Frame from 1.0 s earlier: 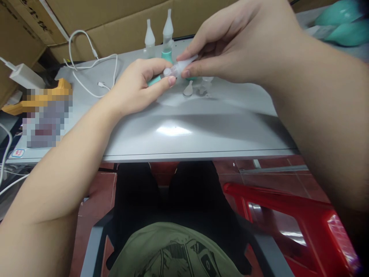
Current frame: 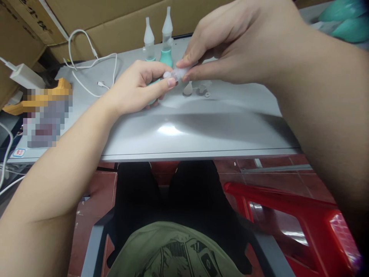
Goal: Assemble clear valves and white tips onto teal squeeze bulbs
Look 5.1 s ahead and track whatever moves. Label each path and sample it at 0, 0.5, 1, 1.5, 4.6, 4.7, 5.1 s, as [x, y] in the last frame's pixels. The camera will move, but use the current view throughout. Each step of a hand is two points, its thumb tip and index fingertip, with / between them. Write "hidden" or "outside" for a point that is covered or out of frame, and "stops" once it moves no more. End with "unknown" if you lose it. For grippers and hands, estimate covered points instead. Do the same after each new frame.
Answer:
teal squeeze bulb with clear valve: [156, 82] [153, 81] [152, 82] [152, 83] [129, 72] [129, 72] hidden
white nozzle tip: [182, 72] [184, 66] [183, 67] [180, 71] [120, 40] stops
white nozzle tip: [187, 89] [187, 89] [187, 89] [187, 89] [184, 91] [182, 88] [176, 67]
left hand: [179, 83]/[169, 94] [178, 78]/[164, 95] [173, 81]/[168, 92] [168, 84]/[171, 86] [176, 92]/[181, 93] [175, 89]/[178, 88] [172, 76]/[172, 59]
right hand: [179, 78]/[179, 70] [179, 74]/[175, 63] [175, 76]/[176, 69] [172, 78]/[178, 75] unknown

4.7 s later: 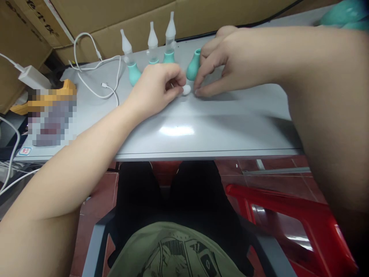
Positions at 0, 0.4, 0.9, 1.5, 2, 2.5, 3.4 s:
white nozzle tip: [186, 90] [180, 69] [180, 66] [179, 68] [179, 64] [180, 65] [182, 73]
left hand: [178, 90]/[182, 90] [175, 78]/[176, 62] [179, 79]/[176, 59] [185, 79]/[188, 63] [189, 75]/[188, 58] [188, 80]/[184, 61] [184, 83]/[184, 75]
right hand: [200, 90]/[195, 91] [198, 67]/[188, 66] [187, 66]/[185, 57] [181, 69]/[181, 62] [182, 64]/[184, 59] [182, 65]/[186, 61] [181, 76]/[189, 67]

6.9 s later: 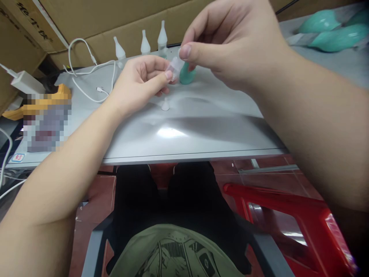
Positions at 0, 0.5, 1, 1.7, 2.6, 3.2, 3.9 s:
clear plastic valve chamber: [176, 65] [168, 60] [168, 61] [168, 62] [171, 62] [174, 68] [174, 69]
left hand: [177, 74]/[178, 75] [174, 66]/[169, 67] [174, 65]/[169, 66] [173, 67]/[170, 67] [175, 66]/[176, 70] [179, 73]/[177, 76] [176, 73]/[174, 80]
right hand: [172, 59]/[182, 52] [168, 73]/[175, 63] [169, 72]/[174, 64] [166, 79]/[175, 67] [174, 83]/[175, 48] [169, 79]/[168, 66] [168, 79]/[168, 69]

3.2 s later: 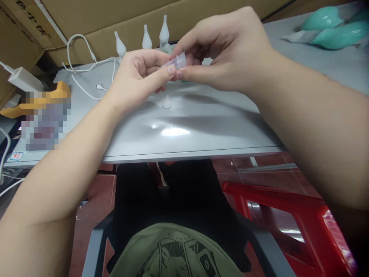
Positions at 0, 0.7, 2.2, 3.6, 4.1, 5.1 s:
teal squeeze bulb: [188, 71] [188, 71] [188, 71] [167, 71] [166, 71] [161, 73]
clear plastic valve chamber: [178, 63] [177, 64] [184, 56] [191, 37] [189, 40] [180, 62]
left hand: [182, 68]/[180, 71] [179, 68]/[176, 75] [176, 59]/[168, 60] [169, 83]/[171, 73] [166, 82]/[172, 73] [169, 76]/[167, 78]
right hand: [172, 75]/[170, 62] [171, 75]/[171, 64] [183, 59]/[182, 45] [191, 39]/[206, 27] [189, 45]/[184, 15] [180, 55]/[194, 51]

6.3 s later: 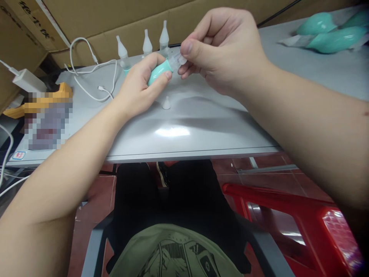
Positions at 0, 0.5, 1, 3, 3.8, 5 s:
white nozzle tip: [167, 103] [167, 103] [167, 103] [168, 101] [184, 61] [180, 66]
teal squeeze bulb: [160, 73] [161, 76] [161, 75] [152, 74] [153, 79] [155, 82]
clear plastic valve chamber: [176, 60] [177, 67] [176, 66] [163, 63] [169, 73] [169, 73]
left hand: [171, 73]/[164, 78] [172, 79]/[168, 80] [172, 77]/[168, 79] [163, 73]/[166, 73] [170, 79]/[171, 83] [169, 79]/[172, 84]
right hand: [180, 51]/[194, 47] [177, 61]/[190, 56] [174, 62]/[191, 56] [165, 111]/[163, 102] [179, 72]/[180, 59] [175, 76]/[177, 60]

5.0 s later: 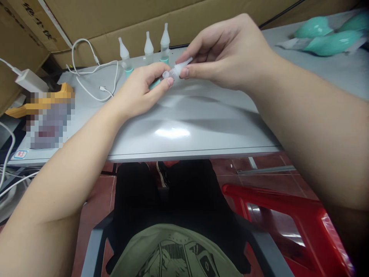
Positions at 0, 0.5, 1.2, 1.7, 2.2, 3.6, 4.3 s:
white nozzle tip: [181, 67] [181, 69] [181, 74] [180, 78] [179, 80] [177, 82] [176, 82]
teal squeeze bulb: [156, 82] [155, 83] [157, 86] hidden hidden [154, 90] hidden
clear plastic valve chamber: [170, 74] [169, 75] [170, 78] [170, 80] [170, 82] [167, 83] hidden
left hand: [170, 79]/[173, 85] [170, 79]/[172, 85] [171, 82]/[172, 88] [175, 80]/[166, 96] [176, 83]/[165, 100] [174, 87]/[167, 99] [170, 89]/[166, 93]
right hand: [176, 77]/[178, 62] [176, 77]/[178, 66] [180, 79]/[175, 70] [177, 82]/[173, 71] [177, 85]/[172, 76] [176, 89]/[178, 91] [174, 87]/[180, 94]

